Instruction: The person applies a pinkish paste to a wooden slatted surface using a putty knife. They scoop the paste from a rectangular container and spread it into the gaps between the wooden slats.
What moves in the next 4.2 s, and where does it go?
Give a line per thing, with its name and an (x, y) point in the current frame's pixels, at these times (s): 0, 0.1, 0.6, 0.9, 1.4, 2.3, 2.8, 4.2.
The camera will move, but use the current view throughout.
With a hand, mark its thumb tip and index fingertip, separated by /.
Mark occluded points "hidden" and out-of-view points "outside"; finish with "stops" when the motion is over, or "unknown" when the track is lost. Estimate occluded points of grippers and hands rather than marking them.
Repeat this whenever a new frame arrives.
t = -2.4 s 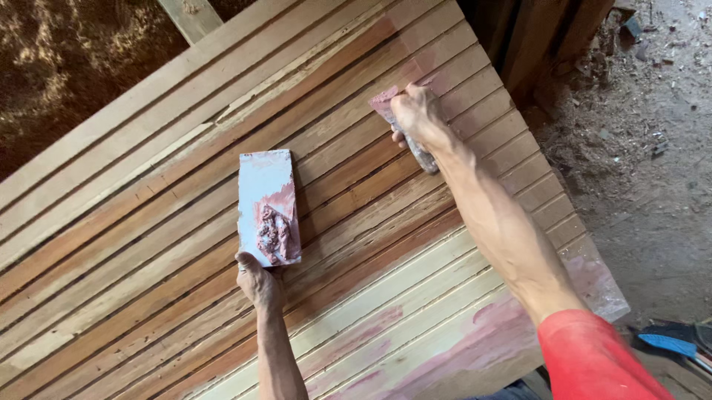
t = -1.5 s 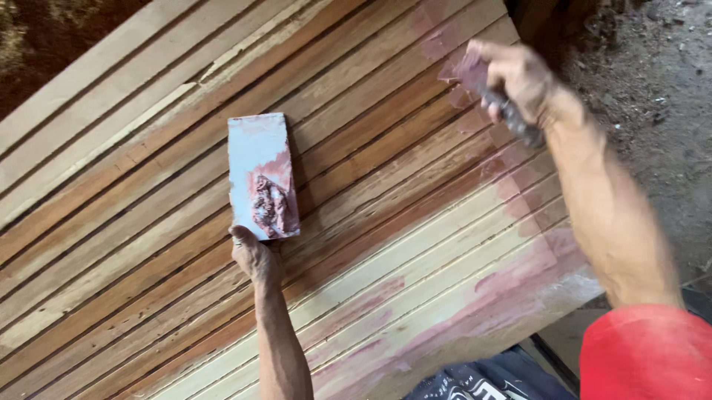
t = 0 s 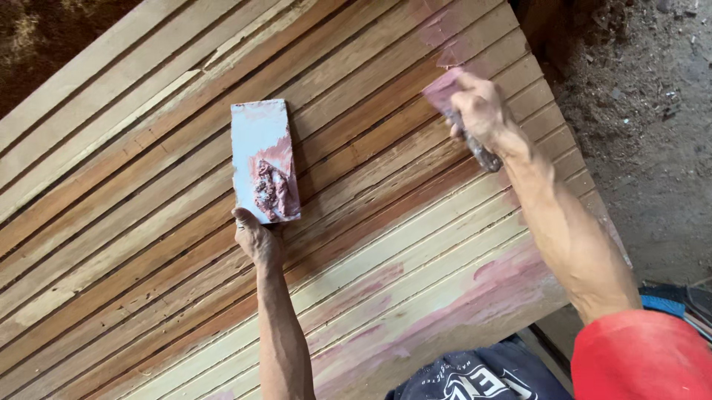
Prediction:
pale rectangular board with pink putty: (265, 162) (263, 162) (263, 163) (264, 166) (270, 165) (257, 158) (261, 157) (340, 261)
putty knife: (461, 116) (466, 92) (459, 80) (479, 76) (470, 84) (480, 55) (472, 42) (510, 330)
left hand: (233, 211)/(251, 192) (232, 216)/(249, 193) (233, 216)/(252, 194) (233, 218)/(255, 198) (240, 215)/(259, 196) (225, 207)/(242, 186) (232, 207)/(251, 187) (310, 303)/(325, 283)
right hand: (460, 105)/(443, 90) (474, 81)/(470, 54) (459, 89)/(463, 73) (476, 70)/(473, 68) (464, 75)/(464, 77) (470, 34)/(465, 31) (466, 22)/(464, 26) (506, 340)/(512, 332)

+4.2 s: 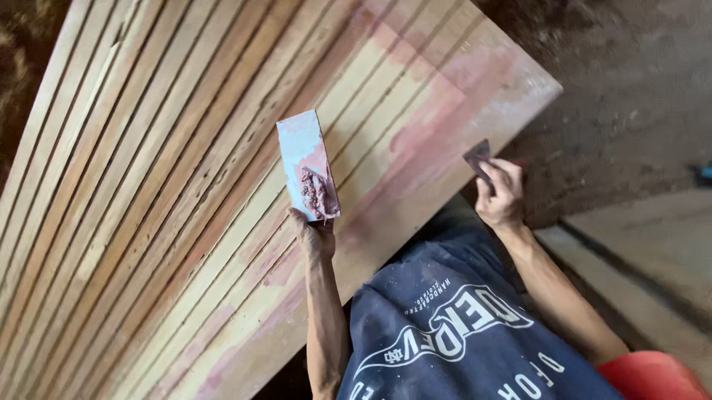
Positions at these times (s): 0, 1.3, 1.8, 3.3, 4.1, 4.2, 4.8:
pale rectangular board with pink putty: (308, 168) (292, 170) (294, 200) (315, 204) (254, 271) (254, 271) (246, 283)
putty knife: (483, 164) (506, 188) (462, 225) (432, 26) (268, 186) (270, 181) (280, 121)
left hand: (290, 212)/(304, 194) (263, 215)/(278, 198) (262, 239)/(272, 223) (284, 247)/(299, 220) (250, 316)/(256, 284) (248, 317)/(255, 286) (241, 330)/(249, 298)
right hand: (483, 177)/(484, 164) (505, 201)/(507, 180) (452, 214)/(443, 199) (421, 19)/(422, 16) (276, 193)/(263, 183) (280, 191)/(267, 183) (288, 135)/(281, 140)

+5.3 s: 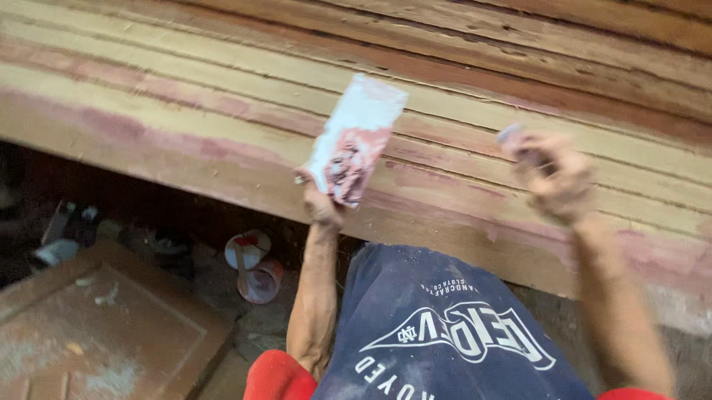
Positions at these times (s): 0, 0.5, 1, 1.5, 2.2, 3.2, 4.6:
pale rectangular board with pink putty: (356, 140) (337, 109) (290, 123) (277, 125) (289, 117) (231, 96) (238, 103)
putty knife: (521, 148) (364, 156) (309, 146) (323, 142) (299, 165) (436, 115) (419, 111)
left hand: (296, 168)/(328, 144) (271, 142)/(307, 121) (236, 105)/(262, 123) (227, 107)/(261, 126) (222, 111)/(264, 120) (164, 118)/(206, 102) (169, 126)/(210, 112)
right hand: (524, 157)/(526, 152) (369, 177)/(361, 164) (312, 155)/(300, 150) (327, 155)/(318, 151) (305, 181)/(297, 171) (426, 133)/(434, 119) (419, 123)/(404, 111)

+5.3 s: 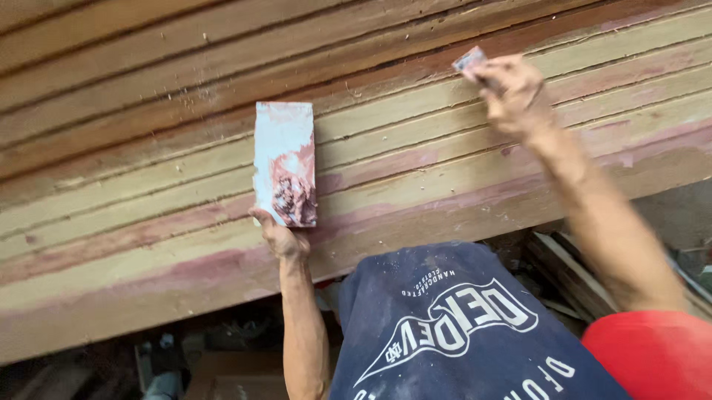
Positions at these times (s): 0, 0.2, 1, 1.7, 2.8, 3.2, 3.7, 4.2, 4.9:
pale rectangular board with pink putty: (285, 164) (295, 161) (300, 165) (301, 165) (310, 140) (323, 145) (294, 158) (295, 157) (292, 163)
putty knife: (478, 71) (473, 90) (445, 95) (494, 77) (372, 172) (380, 162) (434, 104) (440, 112) (502, 103)
left hand: (251, 210)/(266, 182) (260, 203)/(277, 178) (263, 209)/(281, 185) (266, 211)/(283, 187) (259, 184)/(291, 172) (272, 177)/(301, 187) (246, 200)/(266, 175) stops
right hand: (483, 86)/(476, 72) (463, 107)/(468, 93) (443, 106)/(444, 89) (482, 88)/(468, 84) (388, 176)/(376, 173) (397, 170)/(376, 172) (432, 123)/(433, 106) (439, 125)/(433, 109) (501, 99)/(502, 88)

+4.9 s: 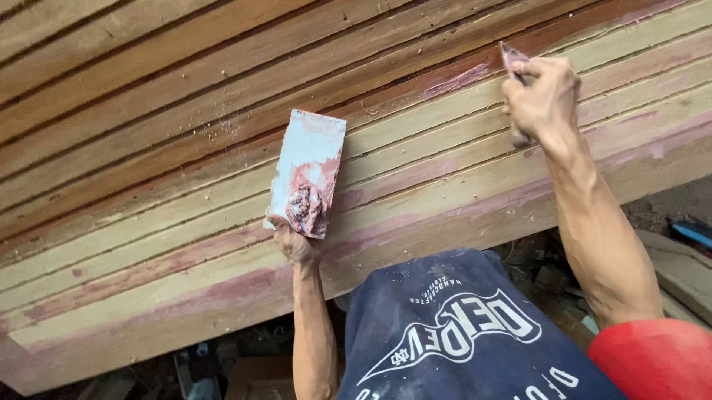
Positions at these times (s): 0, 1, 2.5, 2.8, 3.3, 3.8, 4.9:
pale rectangular board with pink putty: (307, 173) (312, 155) (282, 180) (273, 191) (285, 184) (295, 183) (285, 188)
putty knife: (516, 89) (467, 107) (483, 100) (505, 50) (529, 79) (484, 72) (412, 98)
left hand: (267, 218)/(285, 190) (275, 199)/(292, 179) (261, 230)/(268, 200) (253, 238)/(258, 209) (254, 220)/(266, 193) (265, 226)/(279, 195) (252, 229)/(266, 200)
right hand: (515, 85)/(515, 73) (465, 116)/(466, 97) (490, 113)/(479, 102) (508, 64)/(505, 50) (531, 66)/(531, 58) (480, 57)/(478, 55) (420, 80)/(415, 85)

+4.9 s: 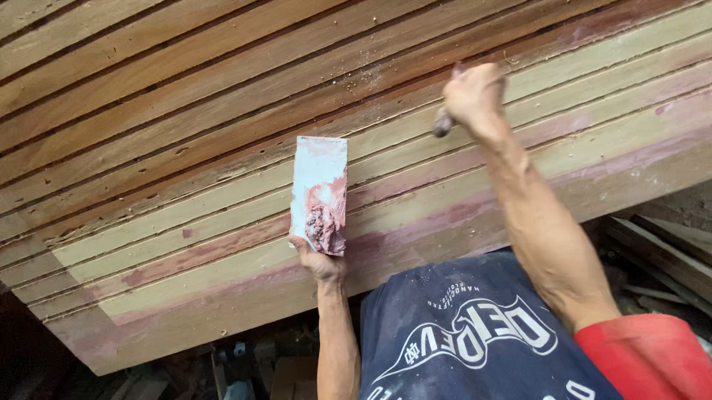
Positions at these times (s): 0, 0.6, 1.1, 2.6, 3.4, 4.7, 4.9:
pale rectangular board with pink putty: (319, 194) (321, 193) (320, 193) (332, 146) (354, 137) (323, 159) (301, 161)
putty knife: (449, 102) (424, 111) (420, 104) (508, 202) (500, 206) (505, 249) (507, 229)
left hand: (289, 235)/(301, 206) (288, 237)/(301, 205) (291, 242)/(303, 208) (287, 183)/(305, 158) (309, 164)/(325, 142) (265, 193)/(286, 169) (248, 200)/(268, 173)
right hand: (458, 84)/(453, 89) (425, 125)/(419, 104) (428, 113)/(410, 108) (504, 210)/(509, 200) (490, 220)/(495, 206) (495, 260)/(504, 243) (506, 234)/(508, 212)

